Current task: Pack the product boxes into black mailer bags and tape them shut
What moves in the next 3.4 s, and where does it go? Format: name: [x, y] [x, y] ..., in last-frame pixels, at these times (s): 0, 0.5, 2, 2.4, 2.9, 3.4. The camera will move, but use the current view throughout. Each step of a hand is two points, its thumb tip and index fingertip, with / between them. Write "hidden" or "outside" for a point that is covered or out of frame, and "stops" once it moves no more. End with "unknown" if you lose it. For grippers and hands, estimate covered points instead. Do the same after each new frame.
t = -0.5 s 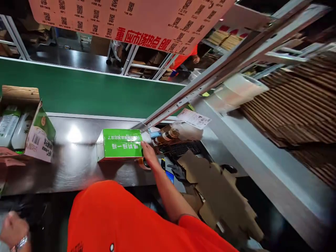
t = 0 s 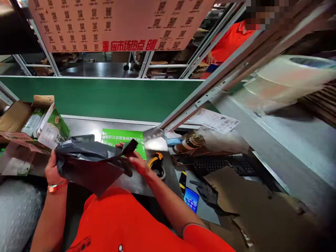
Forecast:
black mailer bag: [92, 165] [119, 142] [92, 145] [86, 138] [82, 132] [107, 137]
left hand: [56, 150]/[64, 146] [75, 110]/[76, 114] [114, 163]/[114, 162] [84, 149]/[81, 137] [48, 130]/[46, 113] [79, 115]/[80, 95]
right hand: [127, 158]/[118, 148] [163, 126]/[160, 127] [109, 165]/[111, 167] [96, 147]/[94, 146] [128, 118]/[127, 118] [117, 136]/[113, 129]

